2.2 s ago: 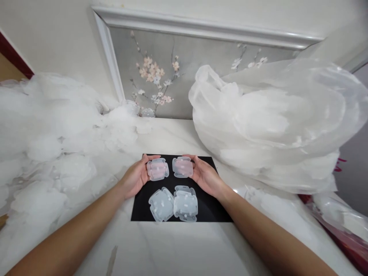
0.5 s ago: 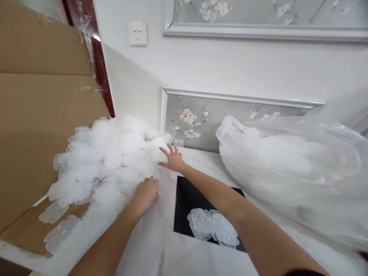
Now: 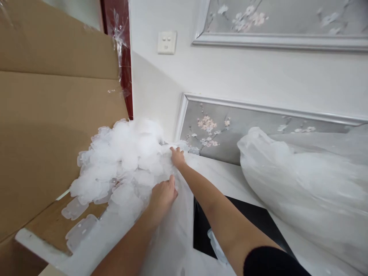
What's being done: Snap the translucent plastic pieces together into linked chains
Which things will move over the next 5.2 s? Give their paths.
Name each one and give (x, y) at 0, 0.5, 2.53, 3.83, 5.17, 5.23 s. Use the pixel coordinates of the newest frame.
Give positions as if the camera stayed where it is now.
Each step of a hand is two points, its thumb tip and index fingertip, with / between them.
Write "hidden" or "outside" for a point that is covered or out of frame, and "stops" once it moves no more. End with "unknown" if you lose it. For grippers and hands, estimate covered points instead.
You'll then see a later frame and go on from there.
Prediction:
left hand: (171, 190)/(175, 189) (171, 187)/(173, 186) (171, 187)/(177, 188) (171, 189)/(178, 191) (175, 192)/(180, 195) (174, 192)/(180, 195)

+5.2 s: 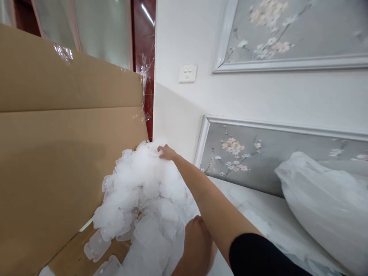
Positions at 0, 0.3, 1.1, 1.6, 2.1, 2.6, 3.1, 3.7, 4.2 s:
stack of translucent plastic pieces: outside outside outside outside (339, 261) hidden hidden hidden hidden
stack of translucent plastic pieces: outside outside outside outside (314, 251) hidden hidden hidden hidden
left hand: (209, 229)/(217, 234) (213, 234)/(221, 233) (256, 247)/(255, 249) outside outside/(307, 250) outside (235, 250)/(236, 237) (223, 234)/(224, 227) (224, 236)/(225, 230)
right hand: (160, 157)/(158, 151) (176, 173)/(169, 176) (319, 249)/(295, 238) outside outside outside (291, 270)/(276, 265) outside/(236, 259) unknown

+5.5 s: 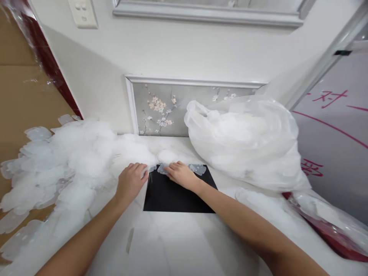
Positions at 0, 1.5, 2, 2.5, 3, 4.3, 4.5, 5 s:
left hand: (148, 174)/(150, 174) (160, 170)/(161, 172) (149, 161)/(162, 168) (149, 161)/(162, 168) (148, 161)/(162, 167) (153, 164)/(163, 167) stops
right hand: (169, 174)/(166, 172) (183, 171)/(181, 172) (187, 165)/(183, 172) (191, 163)/(182, 171) (190, 163)/(182, 171) (186, 168)/(182, 169) (189, 163)/(181, 169) (189, 165)/(181, 170)

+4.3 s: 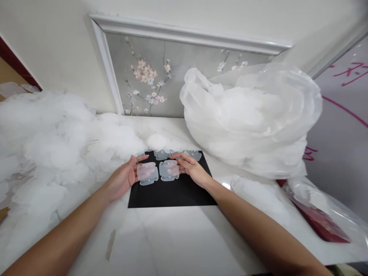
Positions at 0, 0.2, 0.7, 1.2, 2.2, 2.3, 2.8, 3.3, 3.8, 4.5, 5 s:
translucent plastic piece: (148, 173) (148, 173) (148, 173) (151, 202) stops
translucent plastic piece: (169, 170) (169, 170) (170, 170) (175, 196) stops
translucent plastic piece: hidden hidden hidden hidden hidden (154, 152) (145, 170) stops
left hand: (135, 154)/(149, 157) (135, 154)/(149, 156) (134, 153)/(151, 157) (154, 172)/(160, 169) (154, 153)/(153, 155) (148, 150)/(148, 154) (149, 166)/(146, 156) (139, 153)/(146, 157) (132, 149)/(147, 156) stops
right hand: (176, 158)/(171, 159) (180, 153)/(171, 158) (181, 156)/(171, 160) (181, 157)/(182, 156) (173, 163)/(175, 159) (173, 166)/(173, 155) (172, 154)/(168, 158) (175, 158)/(172, 156) (179, 152)/(172, 156) stops

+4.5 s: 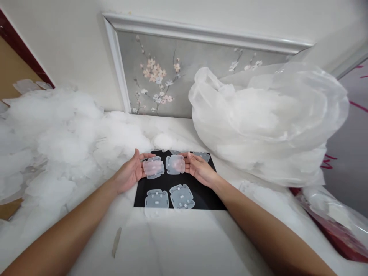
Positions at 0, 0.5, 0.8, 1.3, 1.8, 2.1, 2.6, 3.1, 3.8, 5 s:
translucent plastic piece: (154, 167) (153, 167) (153, 167) (153, 167) (153, 168) (153, 168) (153, 168) (154, 168) (153, 168) (155, 196)
translucent plastic piece: (175, 164) (175, 163) (175, 163) (175, 164) (175, 164) (175, 164) (173, 165) (170, 166) (173, 165) (180, 192)
left hand: (138, 148)/(154, 156) (139, 148)/(155, 156) (139, 148)/(155, 156) (139, 148)/(155, 157) (138, 148)/(155, 157) (139, 149)/(156, 156) (141, 149)/(155, 157) (150, 179)/(160, 160) (144, 155)/(155, 158) (162, 189)/(164, 186)
right hand: (187, 152)/(180, 157) (187, 152)/(179, 157) (188, 152)/(180, 157) (187, 151)/(180, 157) (187, 153)/(179, 157) (187, 153)/(179, 157) (182, 162)/(178, 155) (182, 173)/(171, 161) (188, 149)/(174, 158) (175, 184)/(176, 183)

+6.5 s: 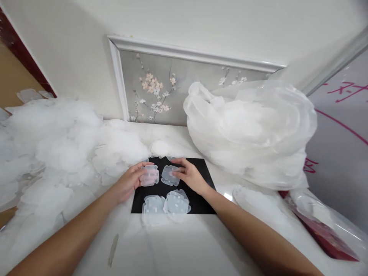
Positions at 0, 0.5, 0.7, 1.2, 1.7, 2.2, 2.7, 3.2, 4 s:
translucent plastic piece: (171, 176) (171, 174) (171, 174) (171, 174) (170, 174) (170, 173) (169, 168) (170, 167) (174, 170)
left hand: (150, 168)/(154, 165) (144, 160)/(153, 163) stops
right hand: (172, 174)/(172, 165) (180, 160)/(175, 161) (180, 160)/(175, 161) (179, 164)/(174, 161) (180, 174)/(174, 162) (175, 173)/(172, 163) (176, 167)/(174, 162) (178, 171)/(169, 162) (185, 165)/(185, 162)

